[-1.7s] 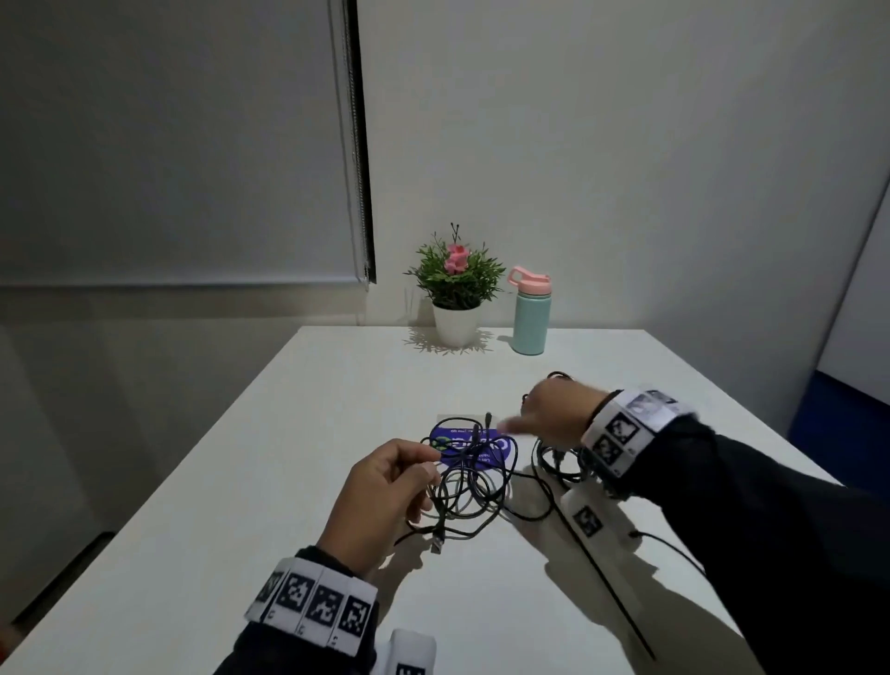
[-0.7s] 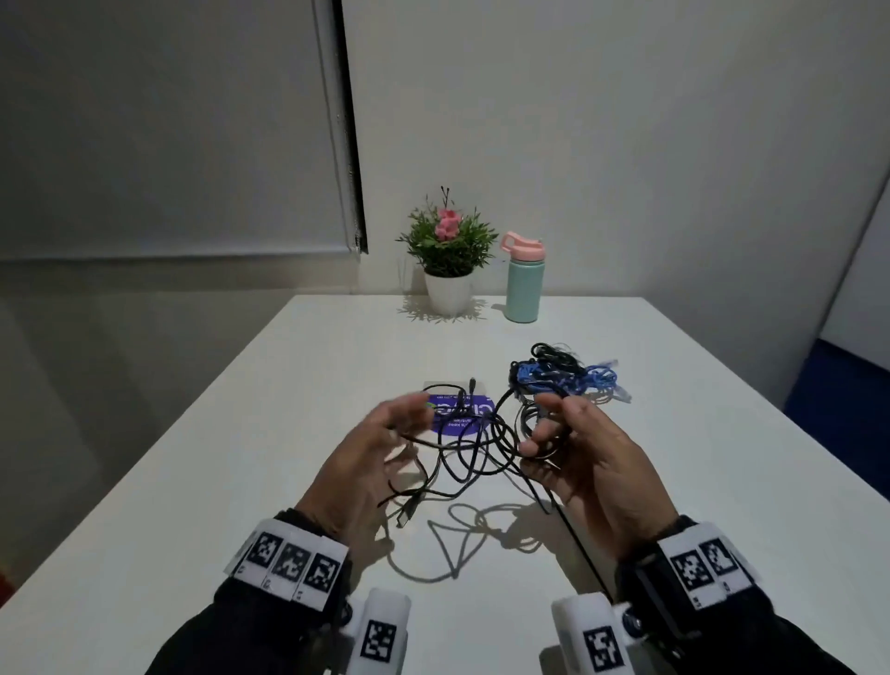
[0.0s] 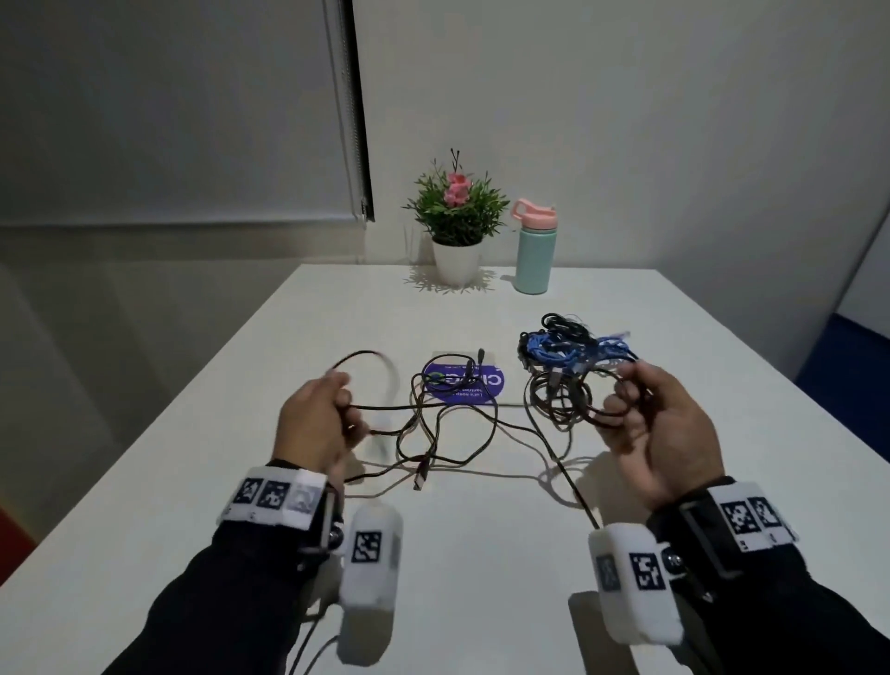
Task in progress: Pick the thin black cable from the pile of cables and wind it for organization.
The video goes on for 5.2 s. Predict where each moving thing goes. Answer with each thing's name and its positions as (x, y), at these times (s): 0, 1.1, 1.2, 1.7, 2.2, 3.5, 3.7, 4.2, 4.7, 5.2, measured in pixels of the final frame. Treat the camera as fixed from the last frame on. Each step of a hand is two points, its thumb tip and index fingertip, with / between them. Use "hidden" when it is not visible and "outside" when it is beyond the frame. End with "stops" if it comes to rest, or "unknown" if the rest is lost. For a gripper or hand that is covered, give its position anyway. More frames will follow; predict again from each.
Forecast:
thin black cable: (466, 415) (520, 424) (509, 404) (543, 408) (592, 250) (646, 231) (605, 280) (691, 248) (645, 255) (540, 295)
left hand: (343, 378)/(349, 377) (504, 392)/(519, 398) (455, 368)/(465, 376) (447, 410)/(423, 413) (382, 262)/(324, 296) (406, 218)/(425, 247) (387, 225)/(406, 247) (440, 368)/(458, 366) (408, 261)/(392, 256) (475, 284)/(469, 276)
right hand: (632, 362)/(622, 368) (569, 367)/(558, 373) (586, 395)/(588, 377) (753, 296)/(759, 356) (821, 199)/(843, 285) (881, 52)/(846, 160) (780, 181)/(829, 214) outside (851, 164)/(838, 199) (650, 266)/(682, 264)

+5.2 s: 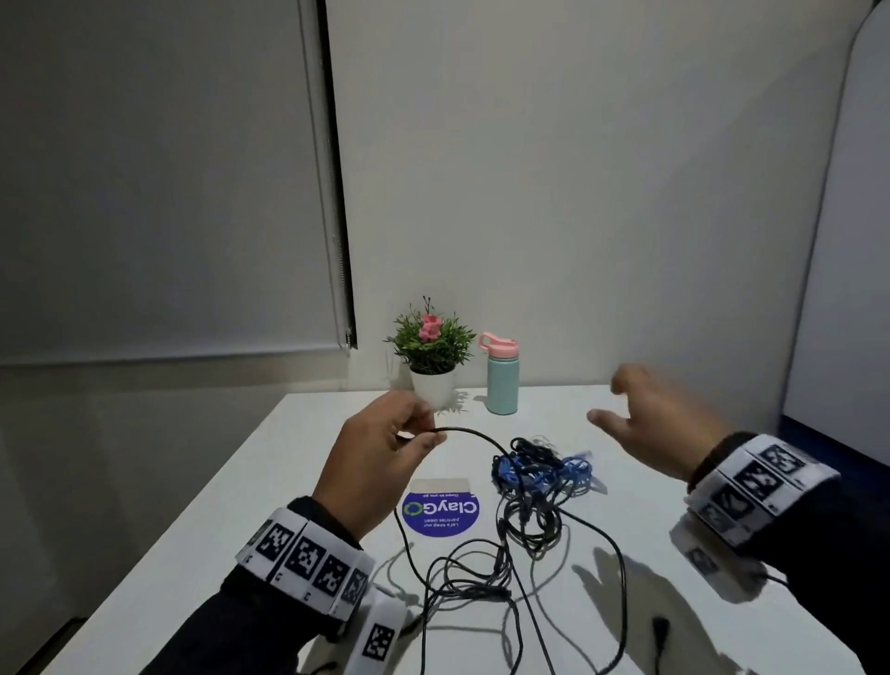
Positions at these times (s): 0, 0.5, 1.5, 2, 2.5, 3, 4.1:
thin black cable: (494, 445) (479, 430) (428, 362) (426, 428) (453, 420) (461, 454) (410, 468)
left hand: (441, 435)/(434, 434) (424, 424)/(418, 424) (332, 397)/(331, 406) (416, 433)/(411, 460) (391, 438)/(391, 456) (460, 443)/(451, 471) (408, 400)/(449, 409)
right hand: (586, 408)/(613, 404) (528, 445)/(515, 456) (483, 205)/(486, 241) (395, 460)/(405, 427) (521, 441)/(516, 449) (450, 460)/(439, 470) (430, 493)/(439, 511)

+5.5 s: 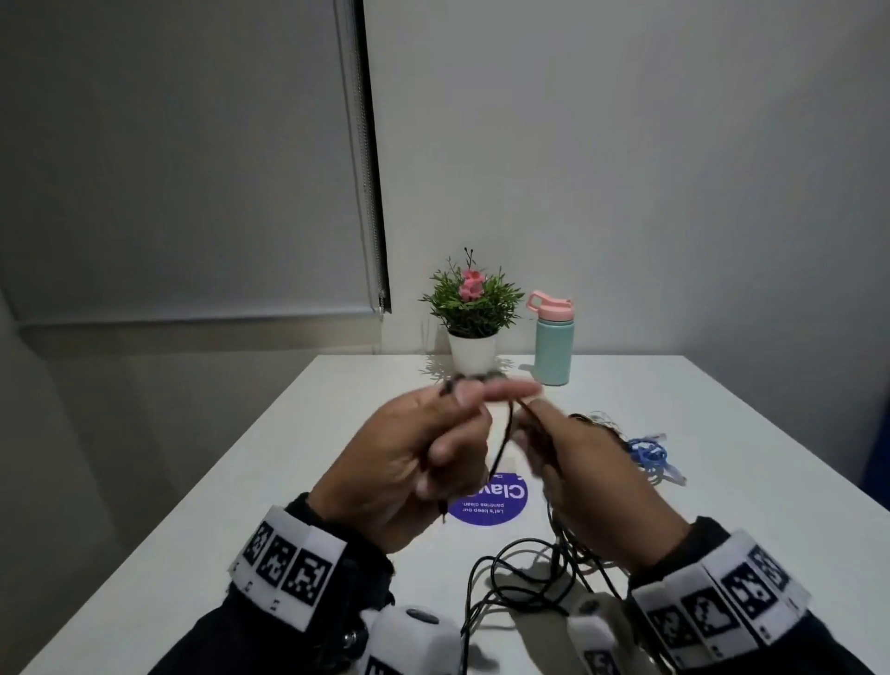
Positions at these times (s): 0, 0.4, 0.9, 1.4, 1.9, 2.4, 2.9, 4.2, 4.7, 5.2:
thin black cable: (487, 397) (440, 386) (440, 413) (468, 439) (406, 397) (446, 399) (466, 482) (503, 446) (497, 433) (502, 436)
left hand: (488, 391)/(531, 405) (462, 390)/(478, 365) (448, 357)/(492, 347) (479, 419)/(489, 457) (397, 346)/(428, 322) (463, 395)/(478, 410) (476, 389)/(476, 501) (495, 407)/(509, 409) (482, 400)/(493, 434) (487, 400)/(491, 432)
right hand: (515, 439)/(513, 445) (493, 453)/(496, 462) (471, 477)/(479, 460) (540, 401)/(526, 418) (480, 477)/(496, 494) (485, 463)/(491, 484) (493, 463)/(488, 465) (508, 431)/(498, 462) (489, 449)/(491, 434) (538, 421)/(545, 453)

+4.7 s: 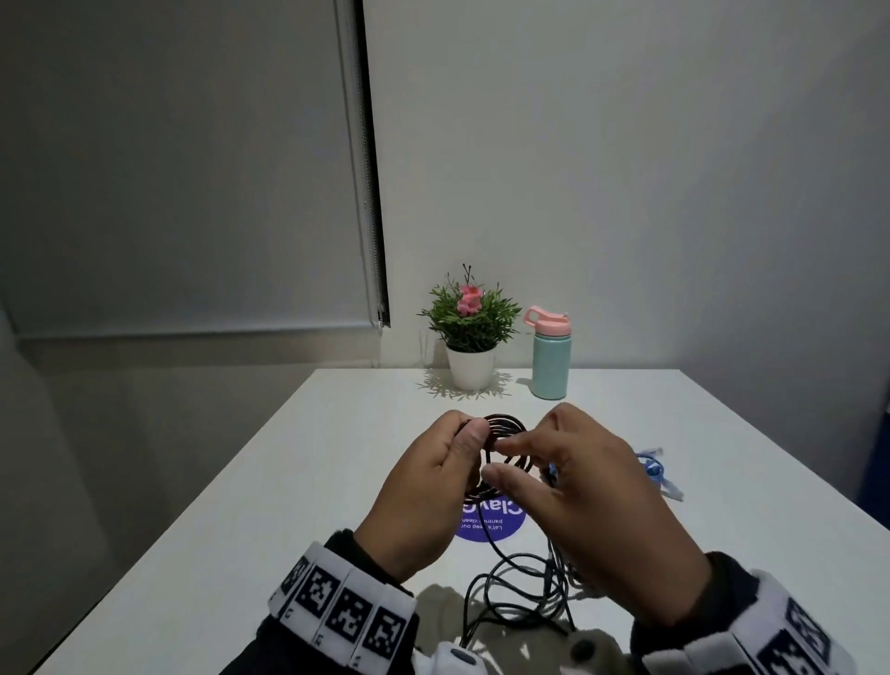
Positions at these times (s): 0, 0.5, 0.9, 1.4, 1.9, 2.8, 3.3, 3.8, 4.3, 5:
thin black cable: (496, 452) (502, 455) (471, 463) (504, 471) (482, 441) (508, 487) (501, 496) (519, 488) (523, 493) (513, 471)
left hand: (482, 419)/(492, 453) (487, 419)/(490, 451) (479, 458)/(472, 465) (513, 452)/(525, 448) (478, 422)/(469, 450) (490, 441)/(501, 475) (501, 432)/(473, 478) (497, 442)/(507, 480) (518, 482)/(515, 485) (504, 431)/(515, 454)
right hand: (489, 468)/(490, 453) (536, 440)/(544, 472) (565, 401)/(550, 420) (506, 461)/(513, 495) (499, 469)/(477, 443) (531, 424)/(548, 462) (535, 440)/(539, 466) (529, 429)/(523, 474) (537, 442)/(536, 450) (532, 447)/(526, 434)

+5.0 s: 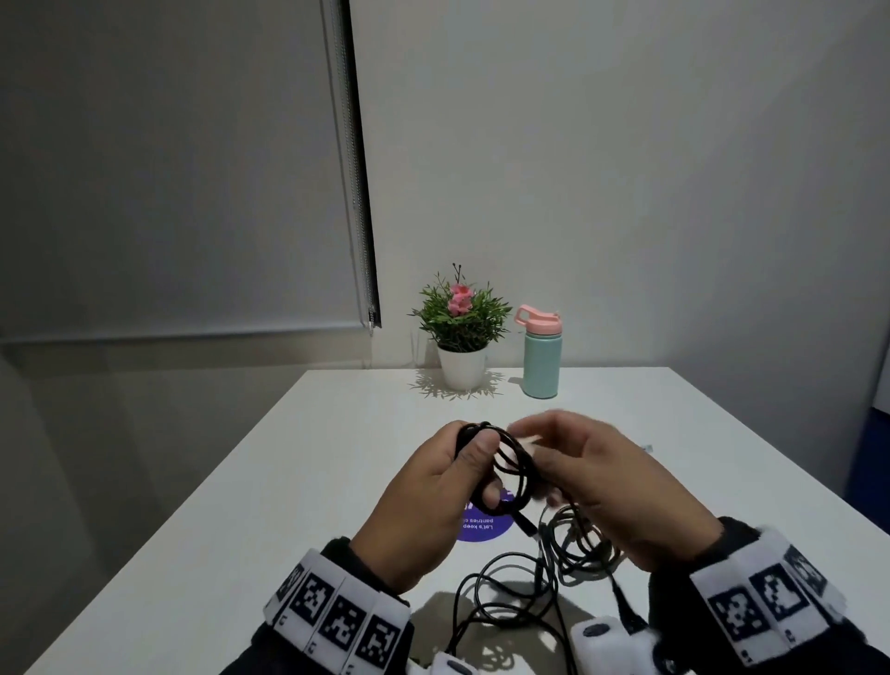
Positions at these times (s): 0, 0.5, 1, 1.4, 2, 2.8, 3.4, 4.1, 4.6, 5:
thin black cable: (498, 470) (483, 456) (491, 464) (498, 484) (505, 480) (482, 462) (479, 463) (495, 491) (477, 463) (471, 482)
left hand: (488, 430)/(500, 453) (472, 438)/(479, 455) (485, 437)/(485, 455) (476, 457)/(481, 469) (488, 464)/(500, 463) (478, 422)/(472, 467) (487, 446)/(487, 463) (500, 461)/(501, 465) (469, 428)/(468, 465) (450, 434)/(457, 465)
right hand: (518, 446)/(511, 433) (488, 466)/(486, 450) (508, 450)/(521, 463) (520, 462)/(531, 470) (511, 465)/(507, 483) (480, 479)/(473, 493) (495, 455)/(506, 485) (505, 482)/(497, 493) (482, 472)/(474, 474) (495, 453)/(509, 476)

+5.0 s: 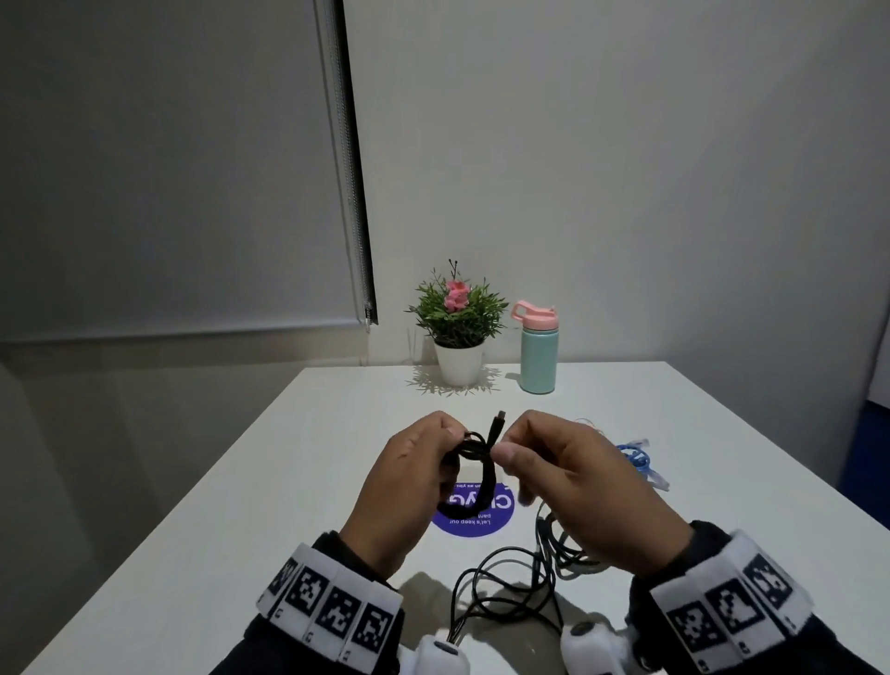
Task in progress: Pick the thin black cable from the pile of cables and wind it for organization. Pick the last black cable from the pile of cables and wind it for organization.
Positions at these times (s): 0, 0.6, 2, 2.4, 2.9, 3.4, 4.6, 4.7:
thin black cable: (469, 476) (486, 457) (531, 488) stops
black cable: (502, 589) (502, 589) outside (491, 590) (469, 598) (491, 571) (478, 427) (489, 433)
left hand: (447, 429)/(454, 460) (462, 426)/(483, 448) outside/(441, 658) (459, 537)/(482, 513) (385, 506)/(407, 512) (436, 580)/(436, 584) (327, 348)/(341, 364) (334, 355)/(334, 383)
right hand: (492, 447)/(506, 470) (501, 447)/(493, 459) (527, 596)/(518, 565) (497, 611)/(501, 567) (568, 508)/(542, 515) (604, 477)/(589, 504) (629, 344)/(619, 371) (692, 334)/(692, 362)

